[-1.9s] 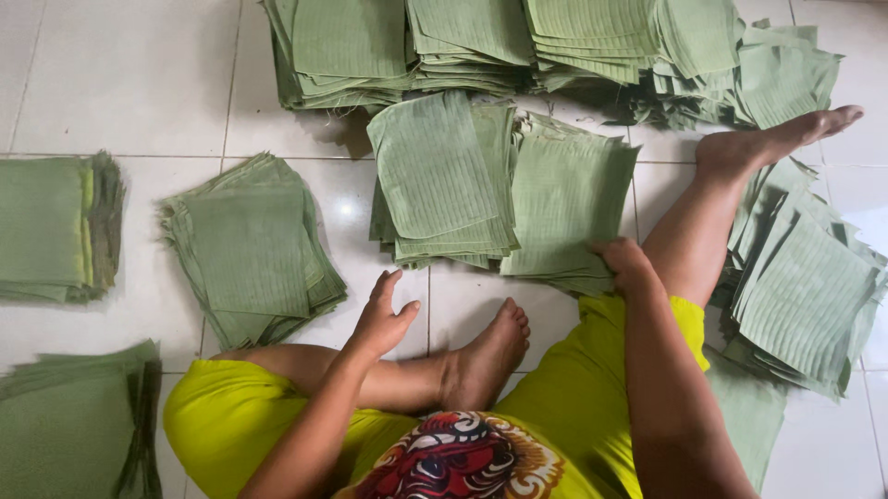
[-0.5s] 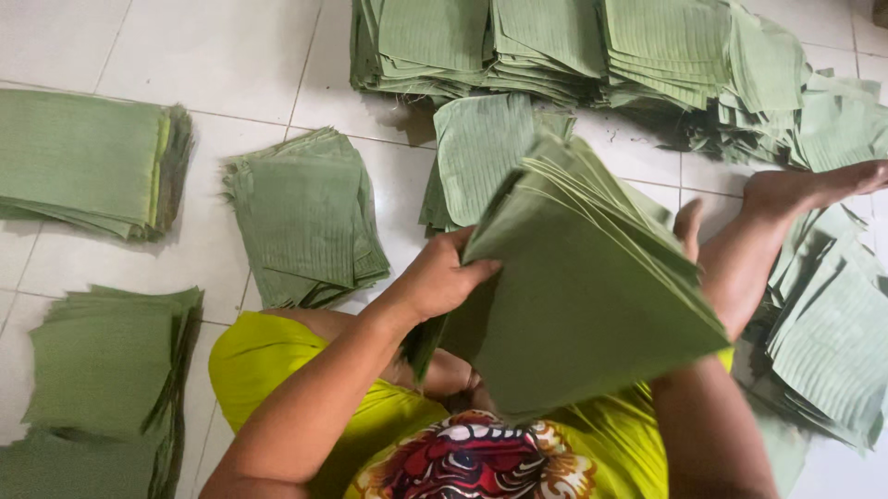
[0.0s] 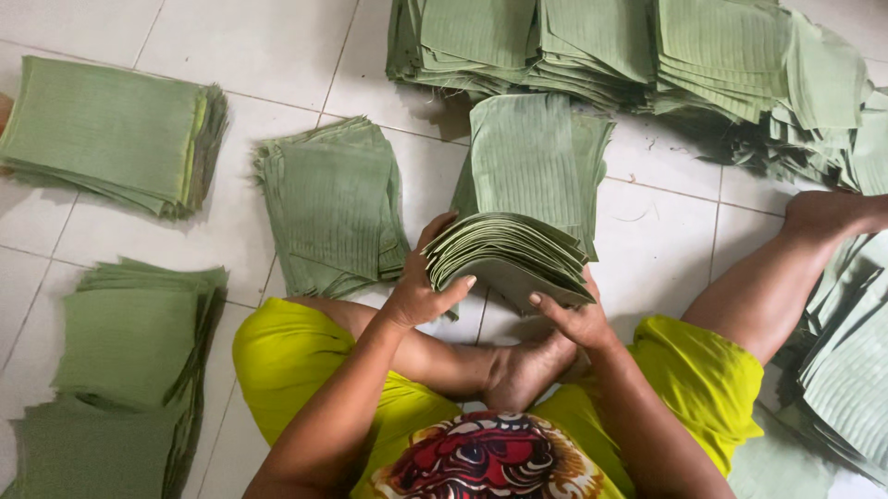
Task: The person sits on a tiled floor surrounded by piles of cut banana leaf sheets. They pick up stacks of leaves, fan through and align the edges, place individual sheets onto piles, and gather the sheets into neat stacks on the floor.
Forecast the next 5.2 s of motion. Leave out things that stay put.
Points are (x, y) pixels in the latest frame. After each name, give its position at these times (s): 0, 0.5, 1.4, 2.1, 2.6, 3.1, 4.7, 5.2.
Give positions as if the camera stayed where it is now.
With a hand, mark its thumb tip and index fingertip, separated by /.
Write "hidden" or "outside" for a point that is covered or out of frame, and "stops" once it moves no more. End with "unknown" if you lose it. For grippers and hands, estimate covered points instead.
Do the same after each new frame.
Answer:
thick stack of banana leaf sheets: (508, 259) (525, 252) (514, 257) (519, 266) (532, 287) (529, 288) hidden (498, 271)
bundle of long banana leaf sheets: hidden hidden hidden hidden (491, 257) (451, 196) (125, 139) (84, 123)
left hand: (469, 279)/(468, 234) (474, 289)/(468, 243) (457, 255)/(466, 217) (462, 257)/(467, 247) (484, 280)/(489, 243) (401, 192)/(399, 175) (54, 149)/outside (209, 177)/(193, 117)
right hand: (537, 296)/(556, 248) (552, 257)/(557, 243) (551, 267)/(557, 249) (559, 274)/(561, 261) (557, 294)/(559, 283) (549, 293)/(550, 282) unknown

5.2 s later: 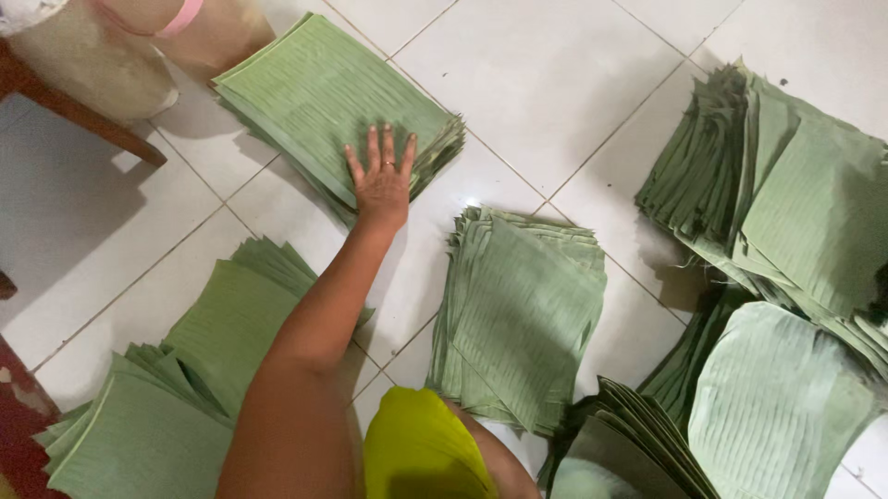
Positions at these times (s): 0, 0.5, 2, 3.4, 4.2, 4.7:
thick stack of banana leaf sheets: (624, 450) (705, 478) (776, 389) (663, 448) outside outside
bundle of long banana leaf sheets: (337, 108) (348, 187) stops
dark green stack of leaf squares: (132, 437) (132, 437) (132, 437) (132, 437) (159, 434) (150, 437)
left hand: (390, 183)/(416, 127) (597, 320)/(670, 374) (609, 403)/(614, 377) (277, 415)/(228, 391) (186, 467)/(203, 459) (185, 449)/(201, 440)
right hand: (675, 475)/(680, 461) outside/(776, 487) (716, 420)/(717, 401) outside/(457, 441) (421, 488)/(416, 423) outside/(390, 436)

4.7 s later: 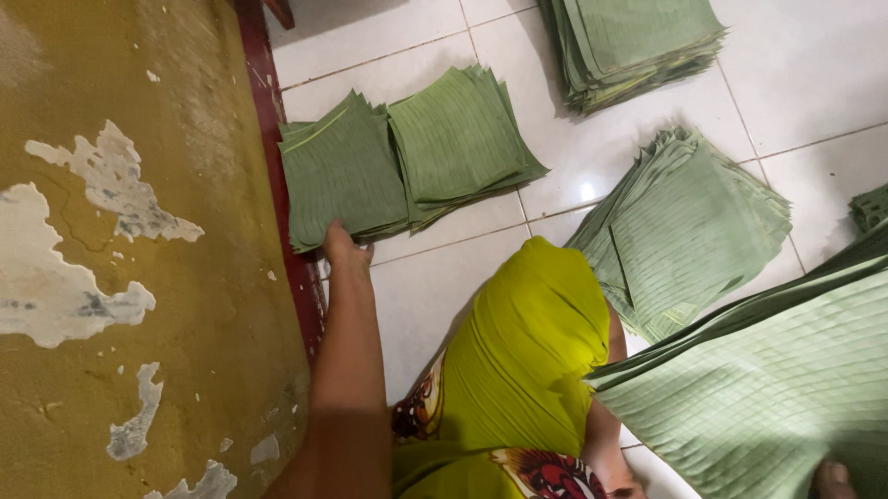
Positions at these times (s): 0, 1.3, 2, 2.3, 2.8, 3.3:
thick stack of banana leaf sheets: (770, 388) (771, 391) (809, 425) (802, 408) (814, 382) (817, 402)
dark green stack of leaf squares: (343, 173) (349, 186) (373, 252) stops
left hand: (334, 213)/(339, 219) (342, 229)/(342, 229) (408, 317)/(415, 330) (408, 135)/(370, 132) (430, 125)/(421, 129) (442, 128)/(428, 122)
right hand: (535, 281)/(544, 246) (551, 283)/(560, 246) (547, 288)/(553, 249) (557, 301)/(565, 261) (569, 319)/(578, 282) (576, 319)/(586, 282)

